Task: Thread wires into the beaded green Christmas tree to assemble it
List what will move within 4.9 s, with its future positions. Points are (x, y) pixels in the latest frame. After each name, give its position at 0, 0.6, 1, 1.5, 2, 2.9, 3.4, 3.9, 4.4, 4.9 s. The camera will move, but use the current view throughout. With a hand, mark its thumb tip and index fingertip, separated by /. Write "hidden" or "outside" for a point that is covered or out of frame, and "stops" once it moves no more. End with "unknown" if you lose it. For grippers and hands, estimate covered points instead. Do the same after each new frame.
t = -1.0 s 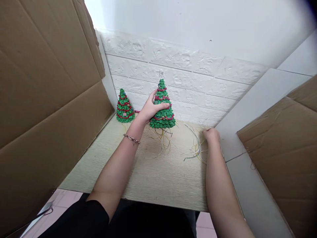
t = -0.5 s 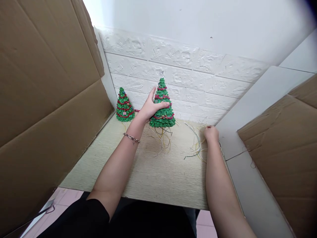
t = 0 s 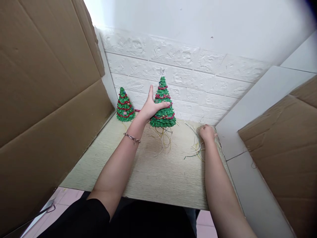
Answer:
large green Christmas tree with clear star: (163, 106) (172, 116) (171, 115) (162, 107) (165, 109) stops
thin pale yellow wire: (204, 123) (186, 107) (187, 111) (188, 118) (183, 108) (178, 105) (178, 106) stops
left hand: (170, 103)/(150, 86) (179, 113)/(178, 111) (177, 111)/(175, 111) (169, 104)/(168, 102) (174, 107)/(169, 103) (175, 107)/(171, 104) (173, 107)/(169, 105) stops
right hand: (203, 128)/(200, 128) (175, 116)/(174, 117) (177, 114)/(179, 120) (188, 118)/(186, 121) (179, 111)/(180, 115) (173, 108)/(172, 113) (171, 111)/(172, 117) (169, 112)/(169, 116) stops

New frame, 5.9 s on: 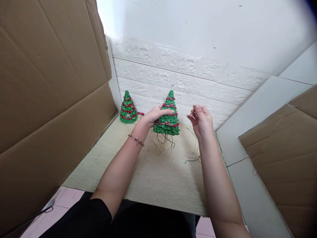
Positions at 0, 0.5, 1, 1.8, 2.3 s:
large green Christmas tree with clear star: (168, 116) (166, 126) (163, 129) (162, 129) (159, 127)
thin pale yellow wire: (198, 107) (188, 111) (191, 111) (181, 119) (180, 118)
left hand: (176, 113)/(174, 111) (164, 121)/(177, 114) (161, 126)/(182, 119) (157, 125)/(180, 119) (154, 123)/(178, 116)
right hand: (194, 105)/(193, 109) (183, 112)/(182, 115) (184, 113)/(186, 115) (180, 118)/(177, 115) (170, 126)/(169, 123)

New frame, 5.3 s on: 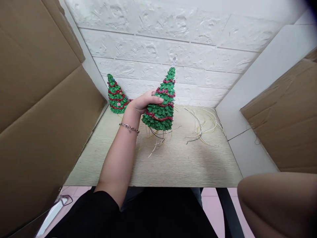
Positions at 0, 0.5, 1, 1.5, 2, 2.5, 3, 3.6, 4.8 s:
large green Christmas tree with clear star: (162, 104) (159, 103) (155, 105) (152, 106) (152, 101) (154, 103) (158, 108) (159, 113) (159, 117)
thin pale yellow wire: (176, 109) (175, 101) (174, 92) (171, 96) (178, 100) (174, 101) (181, 88) (184, 91) (192, 96)
left hand: (164, 100)/(171, 95) (161, 101)/(168, 95) (149, 101)/(169, 91) (142, 98)/(168, 88) (143, 90)/(164, 83) (148, 92)/(170, 89) (156, 100)/(171, 94) (159, 110)/(173, 104) (159, 115)/(173, 110)

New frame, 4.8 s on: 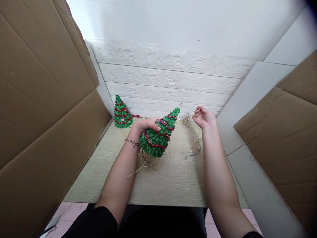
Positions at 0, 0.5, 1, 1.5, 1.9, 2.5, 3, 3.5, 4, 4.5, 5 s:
thin pale yellow wire: (190, 114) (187, 115) (185, 115) (185, 116) (185, 116) (184, 117) (185, 118) (187, 118) (185, 104) (185, 105) (183, 107)
right hand: (200, 107)/(201, 107) (200, 105)/(201, 105) (193, 105)/(195, 106) (194, 105)/(197, 106) (196, 105)/(199, 106) (198, 105)/(199, 107) (200, 106)/(198, 108) (203, 104)/(201, 107) (188, 109)/(180, 115) (174, 123)/(170, 118) (172, 116)/(174, 116)

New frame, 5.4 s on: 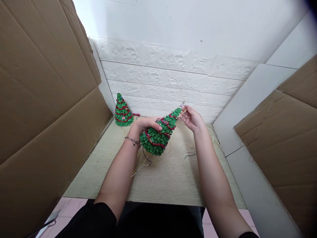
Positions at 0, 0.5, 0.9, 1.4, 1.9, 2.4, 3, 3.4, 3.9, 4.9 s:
large green Christmas tree with clear star: (160, 133) (161, 129) (159, 109) stops
thin pale yellow wire: (183, 113) (188, 115) (175, 108) (171, 110) (170, 110) (169, 111) (169, 112) (168, 112) (170, 111) (168, 115)
left hand: (162, 131)/(172, 127) (164, 127)/(169, 123) (164, 104)/(161, 102) (166, 102)/(160, 99) (166, 103)/(161, 99) (167, 104)/(161, 99) (168, 104)/(160, 100) stops
right hand: (186, 107)/(185, 107) (198, 96)/(196, 98) (176, 108)/(175, 109) (171, 111)/(169, 112) (169, 112)/(167, 113) (169, 112)/(167, 114) (170, 113)/(168, 115) (169, 113)/(167, 116) (171, 110)/(169, 113) (171, 114)/(171, 117)

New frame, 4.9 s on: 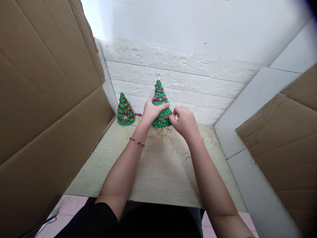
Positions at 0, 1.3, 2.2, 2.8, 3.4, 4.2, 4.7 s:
thin pale yellow wire: (171, 116) (173, 113) (177, 112) (178, 115) (173, 112) (179, 111) (172, 113)
right hand: (174, 115)/(174, 118) (173, 115)/(172, 113) (182, 111)/(180, 114) (186, 120)/(181, 114) (175, 113)/(171, 113) (182, 108)/(181, 114) (173, 113)/(173, 115)

